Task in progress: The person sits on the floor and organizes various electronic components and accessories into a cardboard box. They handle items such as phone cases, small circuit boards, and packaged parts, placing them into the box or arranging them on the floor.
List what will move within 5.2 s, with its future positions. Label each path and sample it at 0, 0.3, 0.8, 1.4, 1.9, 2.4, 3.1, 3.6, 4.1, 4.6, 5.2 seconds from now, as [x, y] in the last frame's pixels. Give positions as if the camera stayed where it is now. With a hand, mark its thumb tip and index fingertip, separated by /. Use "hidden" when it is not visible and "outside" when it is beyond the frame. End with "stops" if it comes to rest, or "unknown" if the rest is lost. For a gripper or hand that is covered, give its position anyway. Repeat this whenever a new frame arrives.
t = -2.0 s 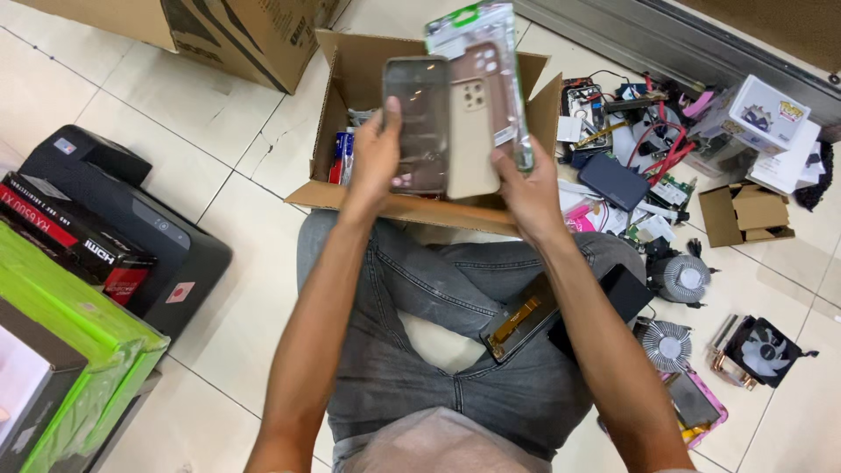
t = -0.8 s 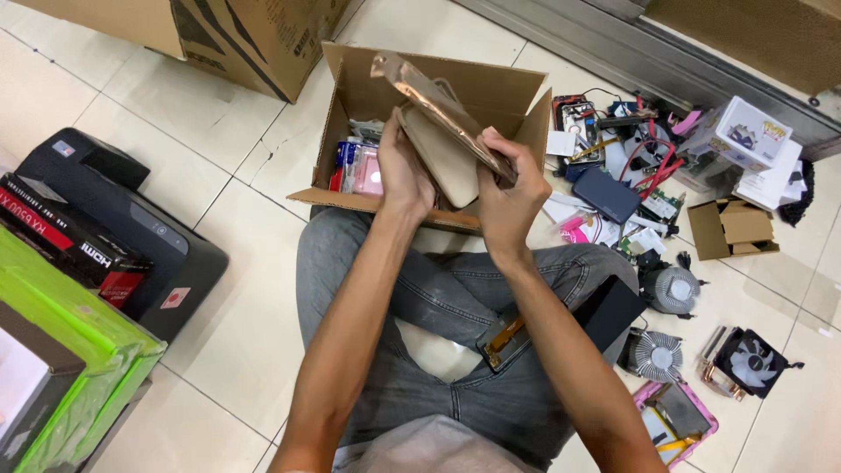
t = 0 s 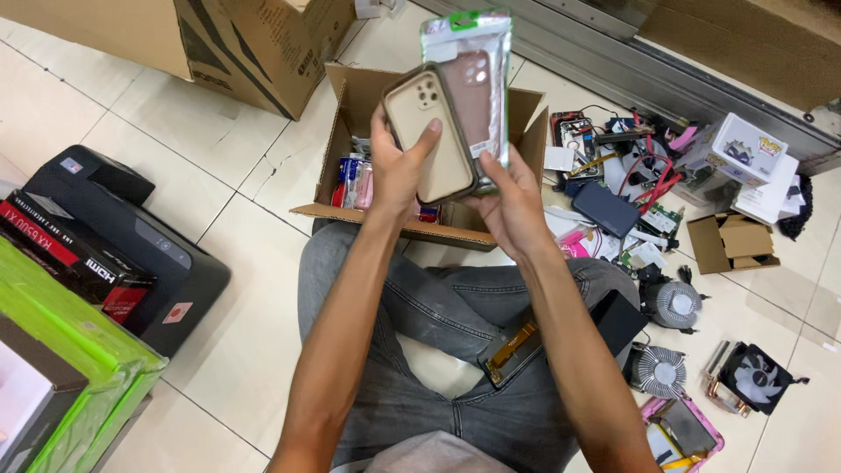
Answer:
dark translucent phone case: [428, 134] [450, 128] [439, 132] [396, 181] [389, 193] stops
beige phone case: [430, 135] [450, 131] [439, 134] [396, 181] [389, 193] stops
pink phone case in silver pouch: [470, 92] [461, 94] [435, 95] [387, 168] hidden hidden hidden hidden hidden hidden hidden
left hand: [448, 130]/[396, 105] [465, 125]/[406, 75] [436, 115]/[427, 120] [369, 228]/[344, 154] [405, 159]/[408, 146] [390, 232]/[403, 168] [392, 229]/[386, 148] [393, 232]/[381, 144] [392, 233]/[384, 147] [396, 233]/[391, 150] [390, 166]/[368, 139]
right hand: [484, 156]/[477, 137] [455, 169]/[467, 135] [438, 156]/[445, 141] [405, 191]/[409, 166] [409, 191]/[439, 162] [416, 204]/[429, 182] [446, 174]/[445, 182] [439, 170]/[439, 171] [431, 173]/[432, 163] [448, 174]/[447, 176] [424, 158]/[419, 154]

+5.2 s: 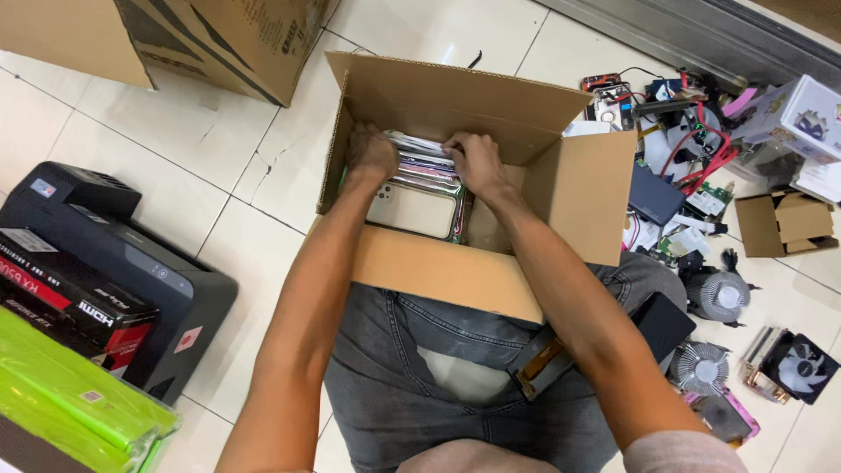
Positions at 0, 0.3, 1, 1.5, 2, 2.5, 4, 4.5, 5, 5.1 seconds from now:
small open cardboard box: [457, 184] [457, 184] [457, 184] [457, 184] [457, 184] [457, 184] [457, 184] [491, 148] [473, 129] [467, 132]
left hand: [401, 158]/[373, 126] [394, 150]/[380, 139] [400, 146]/[397, 150] [385, 145]/[384, 145] [390, 144]/[396, 154] [393, 142]/[397, 149] [304, 258]/[231, 269] [430, 170]/[375, 144] [392, 64]/[416, 73] [397, 60]/[416, 70]
right hand: [440, 148]/[434, 143] [456, 155]/[453, 153] [460, 162]/[457, 158] [452, 165]/[446, 159] [468, 164]/[468, 169] [459, 163]/[458, 172] [705, 89]/[669, 83] [673, 126]/[592, 144] [573, 80]/[534, 87] [560, 77]/[515, 82]

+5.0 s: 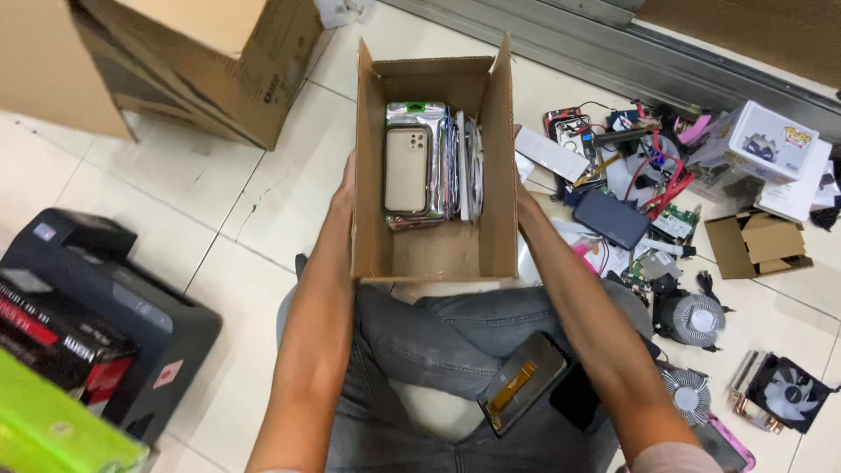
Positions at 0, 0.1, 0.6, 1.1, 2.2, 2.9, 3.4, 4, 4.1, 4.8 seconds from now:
dark translucent phone case: [407, 169] [407, 169] [407, 169] [407, 169] [389, 202] [374, 203] [374, 204] [364, 234] stops
beige phone case: [407, 169] [407, 169] [407, 169] [407, 169] [389, 202] [374, 204] [377, 206] [365, 235] stops
pink phone case in silver pouch: [415, 155] [415, 155] [415, 155] [415, 155] [382, 181] [369, 190] [355, 189] [356, 224] stops
small open cardboard box: [434, 171] [430, 173] [439, 165] [432, 180] [398, 205] stops
left hand: [353, 116]/[381, 121] [360, 112]/[384, 118] [358, 98]/[377, 104] [390, 159]/[366, 128] [368, 202]/[356, 184] [335, 174]/[335, 180] [373, 223]/[402, 174] [394, 184]/[391, 183] [434, 199]/[397, 176] [427, 251]/[403, 185]
right hand: [519, 124]/[491, 130] [509, 121]/[475, 125] [503, 122]/[489, 119] [470, 216]/[505, 157] [403, 206]/[429, 219] [387, 211]/[419, 209] [404, 200]/[421, 217] [433, 230]/[447, 228] [423, 219]/[431, 227] [411, 237]/[419, 246]

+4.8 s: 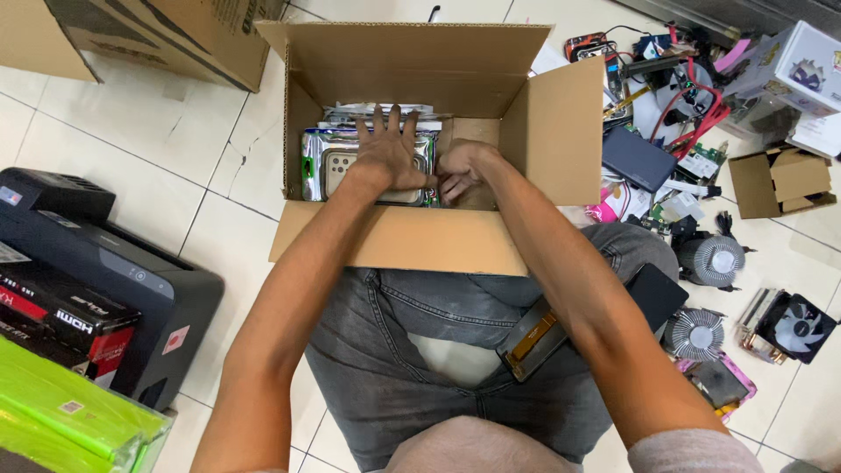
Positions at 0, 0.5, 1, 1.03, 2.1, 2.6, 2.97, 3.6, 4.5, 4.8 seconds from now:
long white watch strap package: [591, 91] [591, 91] [591, 91] [591, 91] [591, 91] [591, 91] [601, 65] [638, 71] [569, 128] [440, 68]
left hand: [445, 191]/[415, 120] [445, 194]/[416, 119] [427, 191]/[417, 124] [428, 191]/[418, 124] [438, 191]/[416, 127] [713, 220]/[721, 194] [627, 113]/[582, 95] [616, 121]/[592, 112] [492, 180]/[578, 191] [379, 126]/[379, 104]
right hand: [425, 177]/[431, 188] [422, 195]/[420, 198] [438, 186]/[428, 146] [436, 186]/[426, 146] [444, 166]/[445, 121] [759, 205]/[816, 156] [673, 156]/[688, 127] [662, 121]/[666, 99] [546, 148]/[557, 109] [459, 115]/[482, 111]

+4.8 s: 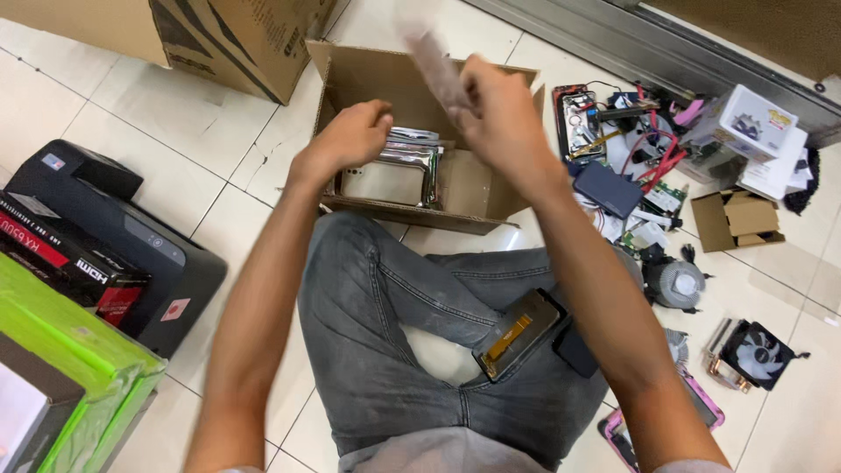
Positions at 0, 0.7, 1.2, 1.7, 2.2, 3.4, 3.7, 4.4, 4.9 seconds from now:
long white watch strap package: [440, 72] [423, 120] [409, 143] [405, 138] [395, 140] [409, 127] [399, 130] [392, 131] [390, 144]
left hand: [388, 124]/[390, 111] [428, 186]/[400, 145] [422, 186]/[401, 160] [434, 182]/[399, 159] [428, 186]/[401, 158] [439, 183]/[399, 161] [439, 184]/[401, 163] [435, 185]/[399, 163] [434, 188]/[397, 176]
right hand: [454, 118]/[470, 113] [428, 122]/[426, 131] [411, 149]/[409, 159] [421, 152]/[411, 142] [408, 144]/[404, 151] [438, 149]/[432, 141] [434, 149]/[419, 144] [425, 153]/[418, 139] [423, 159]/[421, 160]

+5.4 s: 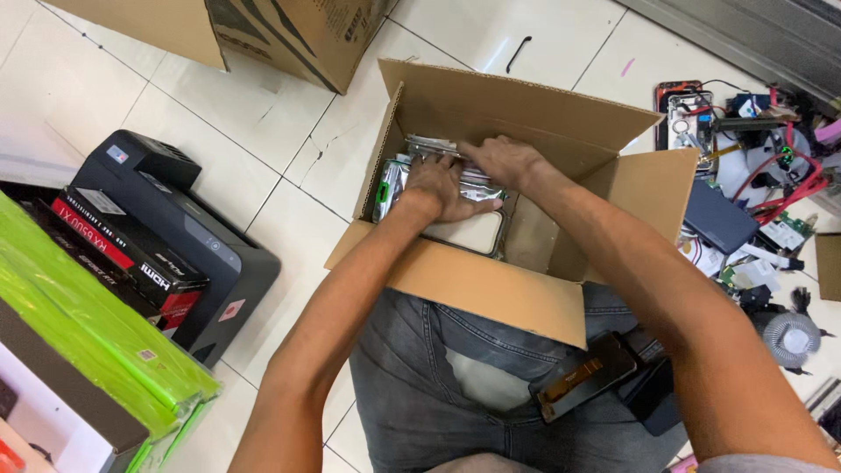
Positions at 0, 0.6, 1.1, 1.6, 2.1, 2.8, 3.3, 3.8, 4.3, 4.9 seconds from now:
long white watch strap package: [444, 148] [444, 148] [448, 149] [449, 151] [447, 150] [444, 151] [440, 150] [431, 148] [444, 143] [470, 155]
left hand: [503, 212]/[462, 172] [505, 210]/[468, 172] [507, 212]/[471, 180] [502, 211]/[468, 183] [487, 202]/[468, 185] [512, 212]/[460, 172] [510, 214]/[462, 175] [490, 201]/[460, 180] [499, 207]/[459, 173] [453, 158]/[452, 167]
right hand: [487, 167]/[462, 161] [464, 164]/[455, 153] [485, 166]/[483, 170] [484, 167]/[482, 175] [477, 159]/[476, 169] [488, 171]/[465, 167] [464, 165]/[461, 165] [453, 156]/[446, 159] [469, 168]/[460, 154] [496, 164]/[492, 172]

